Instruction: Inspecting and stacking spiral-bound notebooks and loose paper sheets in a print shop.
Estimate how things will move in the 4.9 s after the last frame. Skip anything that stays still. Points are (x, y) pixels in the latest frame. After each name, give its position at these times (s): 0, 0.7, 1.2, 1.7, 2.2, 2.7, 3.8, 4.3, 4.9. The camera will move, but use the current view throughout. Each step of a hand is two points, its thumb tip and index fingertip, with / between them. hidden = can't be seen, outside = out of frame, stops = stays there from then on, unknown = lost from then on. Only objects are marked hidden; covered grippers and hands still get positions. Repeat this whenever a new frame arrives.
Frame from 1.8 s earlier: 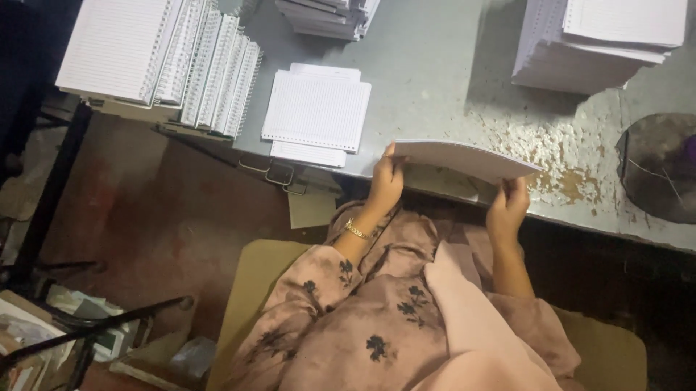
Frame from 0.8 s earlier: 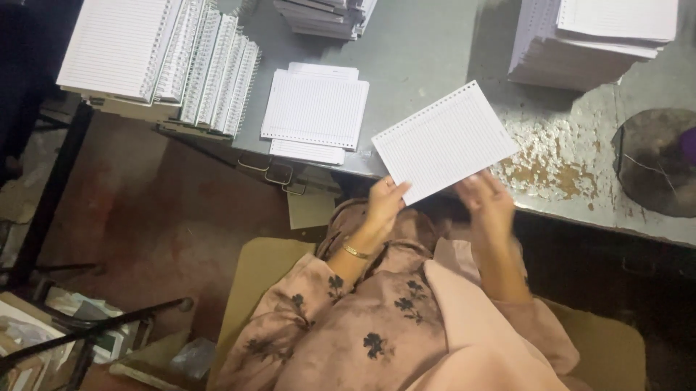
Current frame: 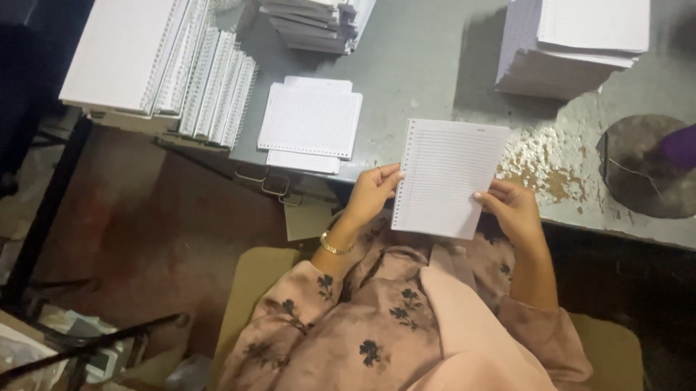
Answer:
bundle of lined hole-punched sheets: (447, 179) (447, 183) (446, 184) (440, 182) (441, 168) (447, 161) (435, 137) stops
left hand: (406, 172)/(406, 161) (410, 183)/(410, 174) (408, 179)/(404, 171) (411, 176)/(404, 168) (411, 155)/(401, 134) (432, 139)/(439, 130) (446, 140)/(453, 135) (445, 141)/(451, 138) (440, 143)/(443, 136)
right hand: (473, 193)/(479, 176) (471, 191)/(476, 188) (467, 190)/(473, 190) (462, 191)/(465, 193) (462, 177)/(468, 171) (472, 181)/(476, 172) (448, 148)/(473, 126) stops

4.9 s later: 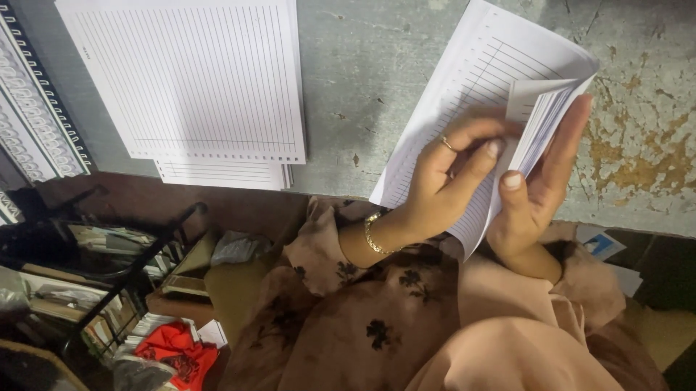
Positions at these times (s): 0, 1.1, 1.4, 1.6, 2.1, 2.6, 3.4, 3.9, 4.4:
left hand: (496, 148)/(506, 121) (503, 161)/(509, 129) (504, 159)/(510, 131) (499, 150)/(500, 101) (506, 161)/(508, 134) (499, 153)/(508, 132) (504, 152)/(511, 126) (511, 160)/(513, 132) (509, 158)/(513, 128)
right hand: (515, 173)/(586, 104) (507, 171)/(578, 108) (508, 173)/(578, 108) (508, 174)/(577, 108) (508, 172)/(576, 108) (504, 174)/(573, 109) (500, 172)/(572, 109) stops

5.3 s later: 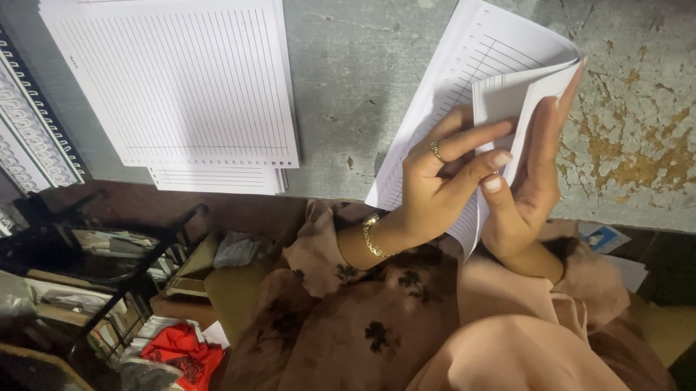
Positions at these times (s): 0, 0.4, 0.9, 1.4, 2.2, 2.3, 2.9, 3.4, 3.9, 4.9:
bundle of lined hole-punched sheets: (477, 109) (478, 108) (478, 108) (479, 115) (460, 170) (459, 173) (449, 173) (447, 181) (480, 161) (482, 152)
left hand: (503, 158)/(506, 126) (503, 153)/(505, 125) (504, 155)/(506, 121) (496, 149)/(498, 114) (507, 150)/(503, 109) (508, 154)/(504, 113) (509, 154)/(508, 111) (530, 170)/(530, 120) (556, 175)/(574, 146) (373, 206)/(372, 188)
right hand: (491, 169)/(556, 100) (491, 170)/(554, 101) (494, 173)/(547, 100) (519, 178)/(574, 99) outside unknown

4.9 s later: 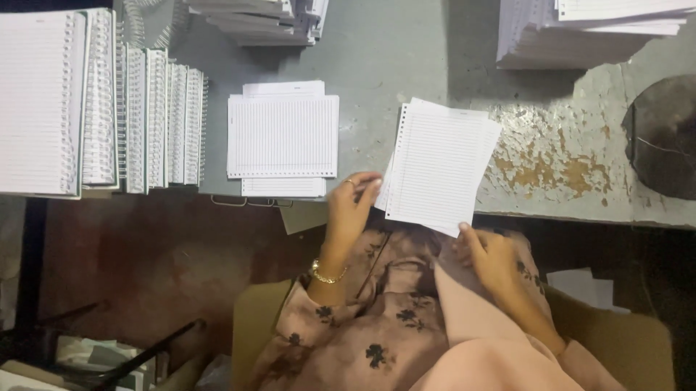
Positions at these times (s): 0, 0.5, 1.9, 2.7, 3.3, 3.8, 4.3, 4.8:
bundle of lined hole-punched sheets: (439, 168) (429, 195) (474, 175) (467, 189) (316, 219) (271, 132) (278, 134) (280, 136)
few lined hole-punched sheets: (437, 166) (431, 192) hidden hidden hidden hidden hidden hidden
left hand: (380, 182)/(379, 177) (349, 197)/(374, 211) (403, 173)/(411, 157) (379, 188)/(399, 166) (256, 204)/(257, 184) (230, 178)/(230, 158) (274, 170)/(265, 150) (280, 177)/(271, 156)
right hand: (452, 225)/(452, 246) (444, 233)/(455, 231) (503, 176)/(512, 168) (507, 206)/(510, 182) (362, 202)/(361, 192) (314, 139)/(325, 131) (306, 145)/(318, 135) (304, 147)/(313, 139)

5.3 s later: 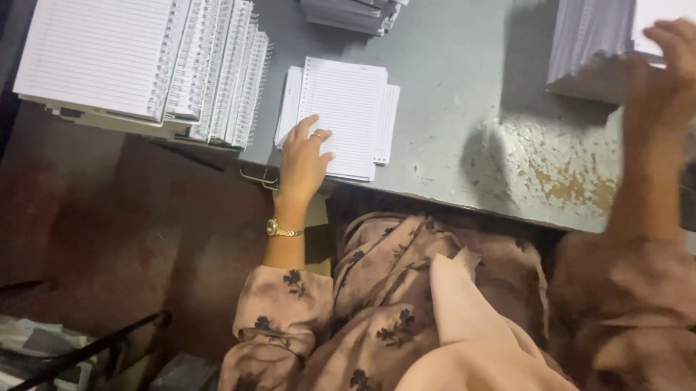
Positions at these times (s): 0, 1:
right hand: (630, 49)/(637, 38) (649, 47)/(660, 48)

